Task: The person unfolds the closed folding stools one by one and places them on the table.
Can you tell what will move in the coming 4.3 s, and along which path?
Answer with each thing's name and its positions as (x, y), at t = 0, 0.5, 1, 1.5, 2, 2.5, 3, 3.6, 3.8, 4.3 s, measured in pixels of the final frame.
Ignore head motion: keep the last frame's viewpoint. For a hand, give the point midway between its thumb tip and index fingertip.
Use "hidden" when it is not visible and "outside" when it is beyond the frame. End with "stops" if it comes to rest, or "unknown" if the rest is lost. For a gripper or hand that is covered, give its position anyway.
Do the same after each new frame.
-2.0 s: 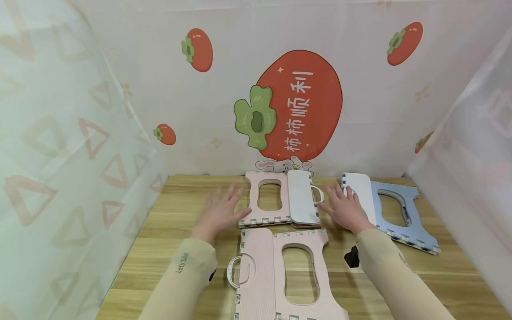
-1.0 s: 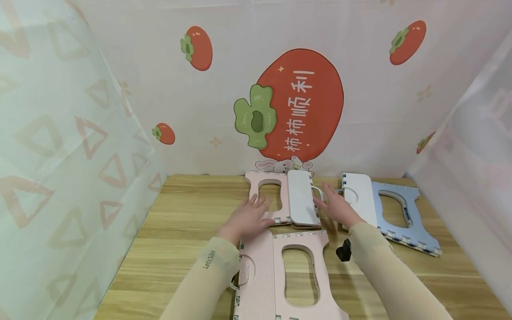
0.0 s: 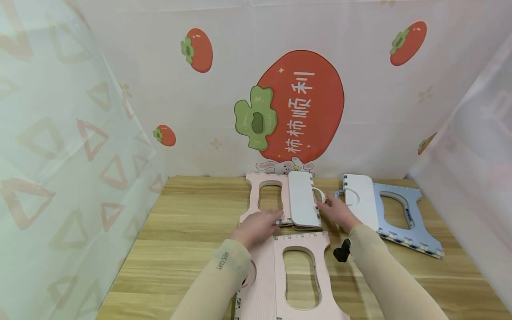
right hand: (319, 199) (320, 198) (322, 198) (322, 198) (324, 197) (325, 193) (325, 191) (323, 188) (322, 186) (319, 182)

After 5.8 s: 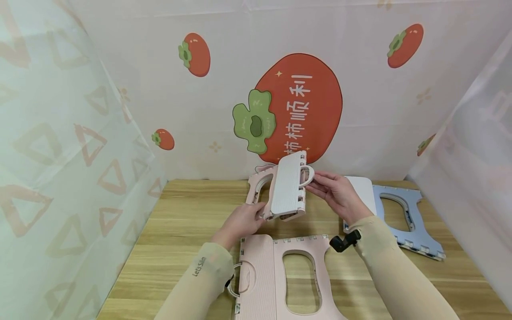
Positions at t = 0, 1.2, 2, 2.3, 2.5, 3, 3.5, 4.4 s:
small pink and white folding stool: (277, 191) (273, 187) (271, 185) (270, 185) (270, 185) (269, 185) (267, 183) (262, 182)
left hand: (263, 213) (258, 217) (259, 218) (260, 218) (261, 216) (258, 210) (256, 210) (251, 209)
right hand: (309, 174) (300, 166) (298, 159) (297, 158) (295, 158) (292, 157) (288, 156) (278, 154)

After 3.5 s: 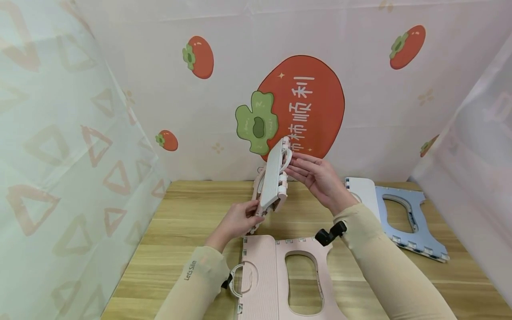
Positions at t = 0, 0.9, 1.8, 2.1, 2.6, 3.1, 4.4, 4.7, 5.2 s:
small pink and white folding stool: (270, 184) (265, 183) (260, 182) (259, 182) (256, 182) (254, 182) (248, 182) stops
left hand: (258, 210) (254, 209) (250, 209) (249, 209) (248, 208) (246, 209) (242, 211) stops
right hand: (290, 156) (280, 155) (270, 154) (268, 154) (265, 154) (262, 154) (256, 159) (261, 165) (256, 187)

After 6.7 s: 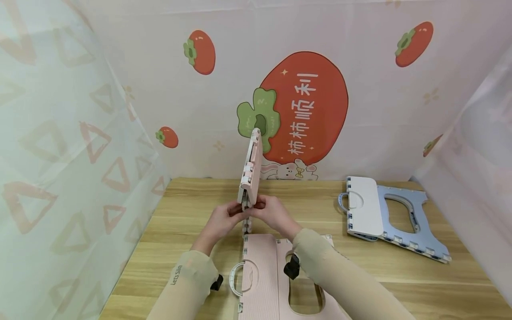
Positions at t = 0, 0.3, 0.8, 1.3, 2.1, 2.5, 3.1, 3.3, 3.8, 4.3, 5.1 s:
left hand: (246, 207) (246, 207) (242, 208) (237, 209) (234, 209) (233, 208) (230, 209) (229, 209) (227, 209) stops
right hand: (241, 207) (242, 207) (241, 207) (243, 207) (246, 207) (247, 207) (249, 208) (249, 208) (251, 208) stops

